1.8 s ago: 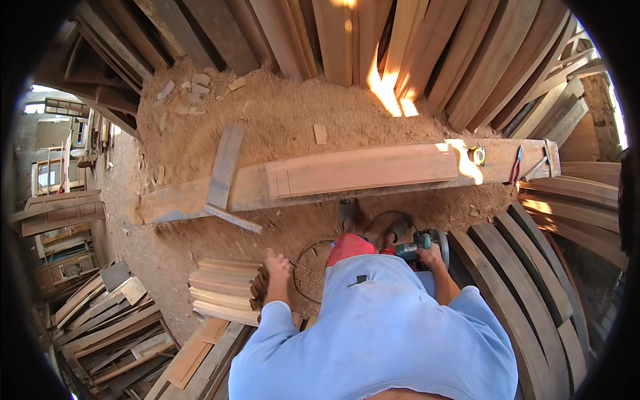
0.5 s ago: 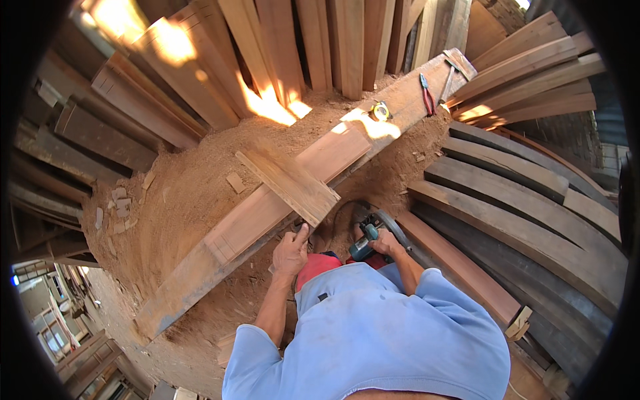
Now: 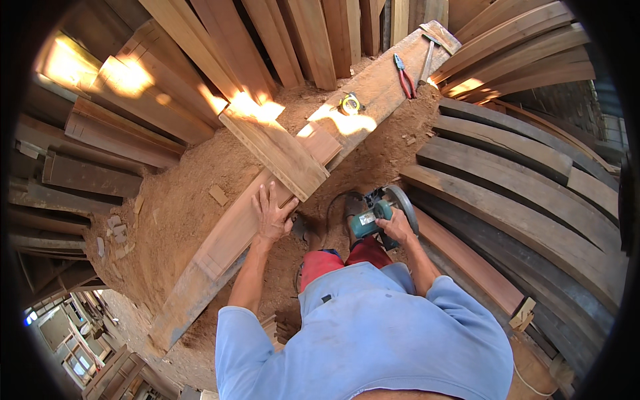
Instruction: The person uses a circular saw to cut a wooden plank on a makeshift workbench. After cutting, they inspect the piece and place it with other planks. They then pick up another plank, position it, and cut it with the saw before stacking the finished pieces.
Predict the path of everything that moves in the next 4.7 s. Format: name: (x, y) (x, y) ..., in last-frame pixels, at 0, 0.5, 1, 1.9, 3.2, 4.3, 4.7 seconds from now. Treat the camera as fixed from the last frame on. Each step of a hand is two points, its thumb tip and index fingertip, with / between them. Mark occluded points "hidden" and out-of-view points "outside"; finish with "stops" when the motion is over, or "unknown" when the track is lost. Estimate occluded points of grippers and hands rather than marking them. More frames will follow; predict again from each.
teal circular saw: (381, 213) (389, 187) (378, 183) (359, 185) (323, 182) (333, 179) (380, 183)
wooden try square guide: (274, 155) (282, 144) (284, 143) (284, 141) (280, 132) (279, 132) (285, 142)
left hand: (286, 221)/(296, 198) (292, 219)/(301, 196) (292, 219)/(302, 194) (297, 217)/(293, 189) (298, 217)/(285, 191) stops
right hand: (378, 221)/(381, 216) (387, 197)/(387, 190) (380, 200)/(382, 188) (359, 206)/(362, 196) (325, 202)/(326, 192) (339, 199)/(339, 183) (380, 202)/(382, 193)

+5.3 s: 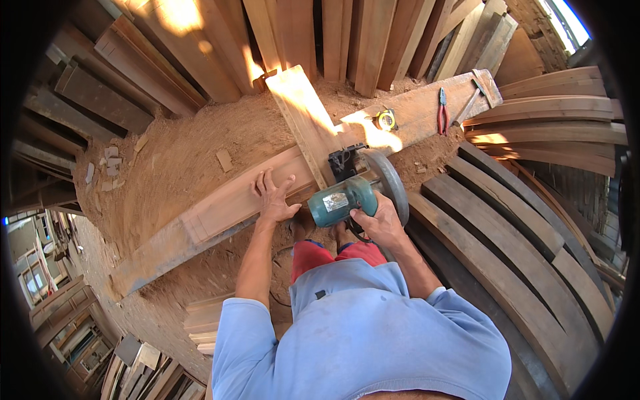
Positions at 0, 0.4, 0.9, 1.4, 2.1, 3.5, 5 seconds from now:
teal circular saw: (357, 192) (340, 185) (331, 169) (326, 156) (318, 138) (391, 208) (369, 209)
wooden try square guide: (308, 123) (307, 119) (304, 114) (300, 110) (296, 100) (309, 131) (299, 138)
left hand: (297, 209)/(293, 180) (296, 208)/(294, 181) (296, 206)/(295, 178) (299, 207)/(293, 182) (298, 209)/(293, 180) (290, 206)/(302, 189) (280, 214)/(296, 192)
right hand: (354, 213)/(357, 202) (337, 207)/(340, 196) (327, 191)/(331, 180) (321, 174)/(325, 165) (307, 153)/(313, 144) (389, 222)/(392, 214) (359, 231)/(364, 220)

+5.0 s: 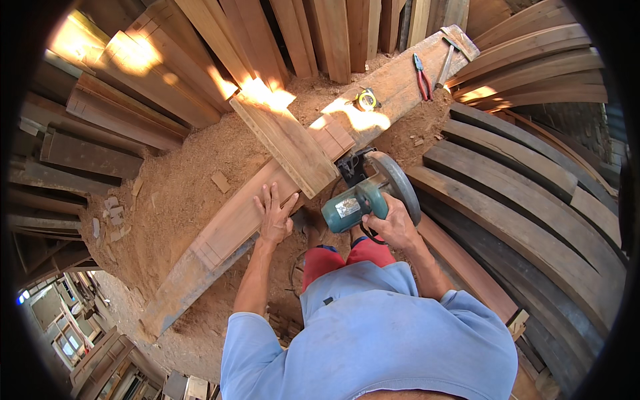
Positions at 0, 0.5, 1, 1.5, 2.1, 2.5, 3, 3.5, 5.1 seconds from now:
teal circular saw: (370, 195) (363, 194) (358, 193) (372, 195) (362, 192) (361, 193) (364, 191) (333, 188) (327, 182)
left hand: (286, 221)/(297, 196) (288, 220)/(297, 195) (291, 220)/(283, 191) stops
right hand: (366, 219)/(369, 207) (360, 220)/(365, 210) (357, 217)/(360, 204) (372, 215)/(374, 204) (362, 218)/(366, 207) (362, 218)/(365, 208) (363, 218)/(366, 208) (333, 212)/(336, 201) (329, 206)/(331, 190)

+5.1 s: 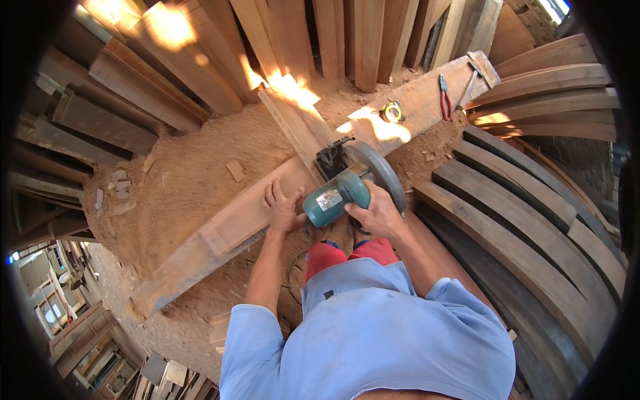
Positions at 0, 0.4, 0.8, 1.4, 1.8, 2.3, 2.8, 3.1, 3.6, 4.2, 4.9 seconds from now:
teal circular saw: (351, 184) (398, 202) (394, 197) (388, 199) (387, 200) (378, 196) (348, 191) (343, 186) (333, 171) (326, 157) (390, 167)
wooden try square guide: (304, 130) (308, 140) (306, 139) (308, 141) (308, 141) (308, 138) (305, 130) (303, 128) (300, 123) (296, 117) (301, 138)
right hand: (350, 207)/(353, 192) (394, 223)/(396, 212) (391, 218)/(393, 207) (386, 219)/(387, 209) (385, 219)/(387, 209) (376, 221)/(378, 210) (346, 214)/(350, 205) (340, 211)/(343, 201) (329, 193)/(331, 181) (317, 175)/(321, 165) (382, 188)/(386, 169)

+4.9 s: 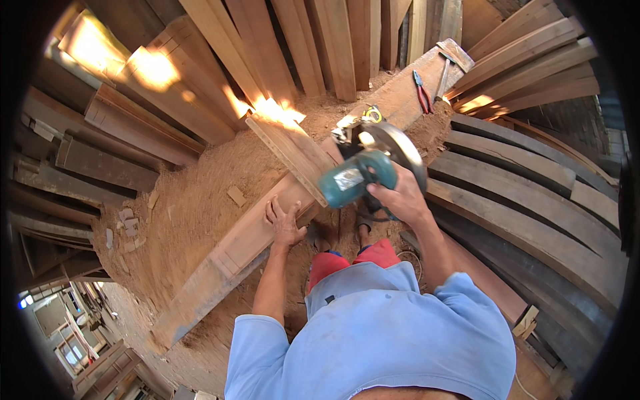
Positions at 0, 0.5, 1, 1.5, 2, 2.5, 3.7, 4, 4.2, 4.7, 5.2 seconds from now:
teal circular saw: (375, 168) (421, 218) (404, 214) (397, 197) (406, 184) hidden (365, 183) stops
wooden try square guide: (292, 156) (296, 162) (278, 185) (275, 182) (266, 177) (253, 180) (285, 179) (232, 180) (185, 227) (195, 277) (192, 275)
left hand: (302, 230)/(299, 205) (293, 229)/(291, 203) (286, 221)/(271, 199) (286, 224)/(267, 201) (287, 240)/(261, 219) (290, 238)/(279, 232) (292, 213)/(281, 199) (247, 231)/(243, 218) (217, 268)/(213, 257) (233, 297)/(234, 294) (223, 264)/(206, 269)
right hand: (370, 188)/(371, 170) (414, 222)/(418, 219) (398, 218)/(402, 214) (387, 205)/(390, 201) (388, 189)/(391, 187) (380, 190)/(382, 188) (384, 215)/(386, 213) (373, 224)/(376, 226) (362, 215)/(365, 218) (328, 205)/(332, 208) (354, 210)/(357, 209)

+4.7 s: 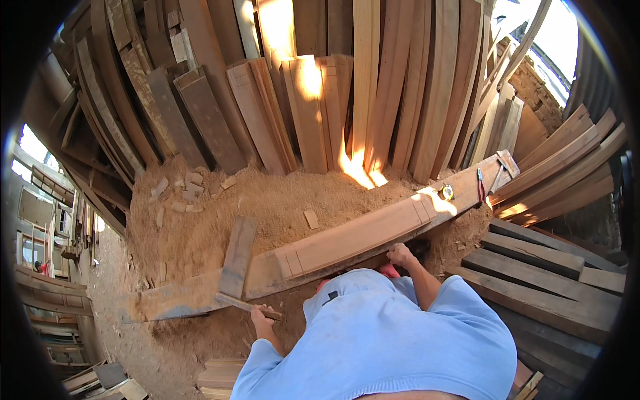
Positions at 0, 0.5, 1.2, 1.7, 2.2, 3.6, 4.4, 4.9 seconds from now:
left hand: (260, 306)/(260, 304) (274, 269)/(252, 267) (333, 263)/(311, 246) (334, 263)/(321, 238) (330, 260)/(326, 237) (337, 263)/(323, 237) (328, 260)/(318, 241) (331, 259)/(325, 240)
right hand: (391, 255)/(392, 258) (407, 267)/(408, 269) (439, 264)/(445, 264) (396, 231)/(420, 223) (398, 235)/(419, 226) (398, 235)/(413, 231) (422, 222)/(430, 225) (409, 207)/(418, 211)

